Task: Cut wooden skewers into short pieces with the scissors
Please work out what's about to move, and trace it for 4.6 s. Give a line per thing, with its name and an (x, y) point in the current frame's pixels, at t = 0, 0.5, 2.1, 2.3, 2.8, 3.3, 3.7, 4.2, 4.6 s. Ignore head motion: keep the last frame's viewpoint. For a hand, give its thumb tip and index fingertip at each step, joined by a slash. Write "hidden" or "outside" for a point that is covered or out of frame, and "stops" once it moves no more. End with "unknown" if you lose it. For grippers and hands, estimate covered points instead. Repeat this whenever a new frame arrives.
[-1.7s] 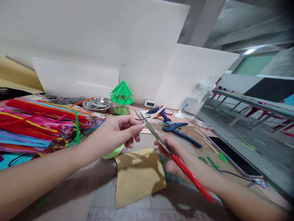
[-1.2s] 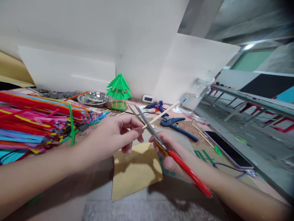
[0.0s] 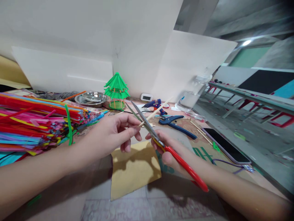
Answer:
red and yellow handled scissors: (164, 147) (164, 146) (167, 157) (166, 156) (166, 154) (166, 155) (166, 156) (166, 164) (165, 157)
wooden skewer: (152, 115) (149, 115) (138, 136) (137, 136) (136, 134) (138, 137) (140, 135) (140, 142) (138, 134)
left hand: (140, 128)/(139, 130) (139, 127)/(138, 129) (143, 142)/(152, 127) (139, 139)/(149, 126) (136, 139)/(148, 126) (139, 143)/(152, 132) (138, 143)/(149, 129) (141, 148)/(152, 134) (138, 140)/(148, 125)
right hand: (163, 157)/(147, 141) (158, 153)/(150, 145) (156, 171)/(149, 156) (159, 168)/(152, 156) (158, 168)/(148, 153) unknown

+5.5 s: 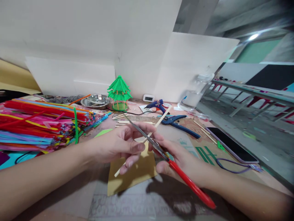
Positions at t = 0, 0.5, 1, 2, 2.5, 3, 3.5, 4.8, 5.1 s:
red and yellow handled scissors: (168, 160) (173, 144) (152, 144) (153, 144) (151, 144) (153, 133) (152, 129) stops
wooden skewer: (144, 141) (127, 138) (120, 120) (140, 134) (133, 137) (149, 146) (161, 135) (154, 141) (155, 140)
yellow sandpaper sheet: (132, 168) (132, 168) (132, 168) (132, 168) (132, 168) (132, 168) (139, 167) (144, 158) (143, 159)
left hand: (146, 146)/(154, 133) (140, 131)/(149, 116) (128, 117)/(137, 105) (141, 134)/(146, 120) (141, 131)/(145, 126) (144, 131)/(143, 130) (135, 173)/(139, 157) (143, 171)/(141, 158) (143, 170)/(141, 158)
right hand: (151, 171)/(141, 136) (156, 147)/(156, 141) (156, 149)/(147, 138) (188, 119)/(191, 121) (156, 150)/(149, 139) (157, 143)/(149, 132) (157, 133)/(159, 139) (149, 140)/(151, 147) (149, 139)/(150, 145)

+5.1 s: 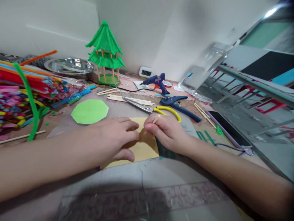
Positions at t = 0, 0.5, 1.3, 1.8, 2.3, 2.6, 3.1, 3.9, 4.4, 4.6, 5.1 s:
wooden skewer: (153, 123) (153, 116) (155, 115) (152, 126) (161, 114) (158, 117) (153, 121) (152, 120) stops
left hand: (135, 157)/(133, 143) (135, 157)/(132, 144) (135, 157)/(134, 142) (135, 157)/(133, 142) (135, 155)/(136, 141) (135, 156)/(136, 141) (139, 134)/(139, 137) (140, 133)/(139, 137) stops
right hand: (145, 121)/(146, 129) (146, 120)/(147, 126) (147, 119)/(150, 127) (144, 127)/(147, 133) (162, 100)/(162, 108) (158, 102)/(159, 112) (155, 112)/(153, 121) stops

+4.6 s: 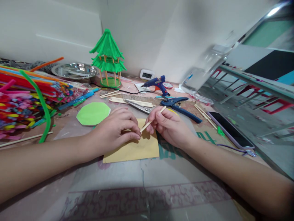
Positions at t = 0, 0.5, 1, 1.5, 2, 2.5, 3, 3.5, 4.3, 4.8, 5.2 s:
left hand: (142, 136)/(138, 138) (142, 135)/(138, 137) (141, 145)/(142, 135) (140, 146)/(141, 137) (140, 145)/(140, 137) (140, 145)/(141, 138) (140, 132)/(141, 133) (143, 134)/(139, 134) (142, 134)/(137, 135) (143, 135)/(138, 135) (142, 136)/(139, 135)
right hand: (156, 112)/(152, 120) (155, 114)/(151, 121) (156, 112)/(153, 122) (147, 124)/(148, 131) (147, 122)/(148, 129) (148, 118)/(150, 125) (153, 112)/(152, 117) (152, 113)/(150, 118) (151, 114)/(150, 119) (151, 114)/(150, 119) (152, 112)/(152, 118)

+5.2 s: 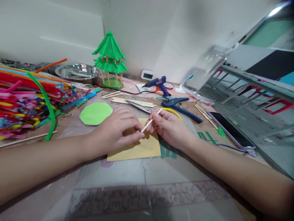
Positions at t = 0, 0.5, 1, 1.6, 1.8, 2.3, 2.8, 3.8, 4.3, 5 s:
wooden skewer: (151, 120) (157, 124) (155, 122) (155, 118) (155, 124) (155, 124) (156, 120) (153, 121) stops
yellow sandpaper sheet: (135, 144) (137, 139) (137, 139) (138, 139) (138, 139) (138, 139) (138, 139) (137, 142) stops
left hand: (144, 136)/(141, 134) (141, 142)/(144, 138) (141, 142)/(144, 138) (140, 142)/(143, 138) (141, 142)/(143, 138) (141, 142)/(143, 138) (141, 142)/(143, 138) (143, 135)/(142, 135) (144, 135)/(141, 135) (143, 132)/(141, 133)
right hand: (154, 113)/(154, 118) (151, 125)/(152, 130) (153, 121)/(155, 128) (151, 118)/(154, 125) (151, 120)/(153, 127) (151, 119)/(153, 127) (151, 120)/(153, 127) (155, 113)/(153, 120) (154, 113)/(151, 119) (152, 117)/(154, 117)

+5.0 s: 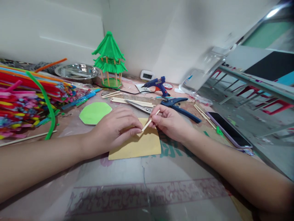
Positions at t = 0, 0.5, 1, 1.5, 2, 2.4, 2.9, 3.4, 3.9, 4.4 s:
wooden skewer: (150, 121) (150, 121) (150, 120) (149, 130) (149, 134) (148, 137) (147, 138) (147, 128) (147, 129) (146, 132)
left hand: (142, 131)/(141, 132) (143, 132)/(140, 131) (143, 132)/(139, 131) (140, 137)/(139, 134) (139, 139)/(138, 136) (139, 140)/(137, 137) (139, 140)/(137, 137) (139, 131)/(140, 131) (141, 132)/(139, 133) (134, 130)/(138, 130)
right hand: (151, 117)/(153, 117) (152, 117)/(153, 116) (152, 115)/(154, 117) (150, 127)/(150, 129) (153, 136)/(151, 139) (153, 135)/(152, 138) (152, 136)/(151, 138) (149, 127)/(149, 131) (148, 127)/(148, 134) (147, 133)/(147, 134)

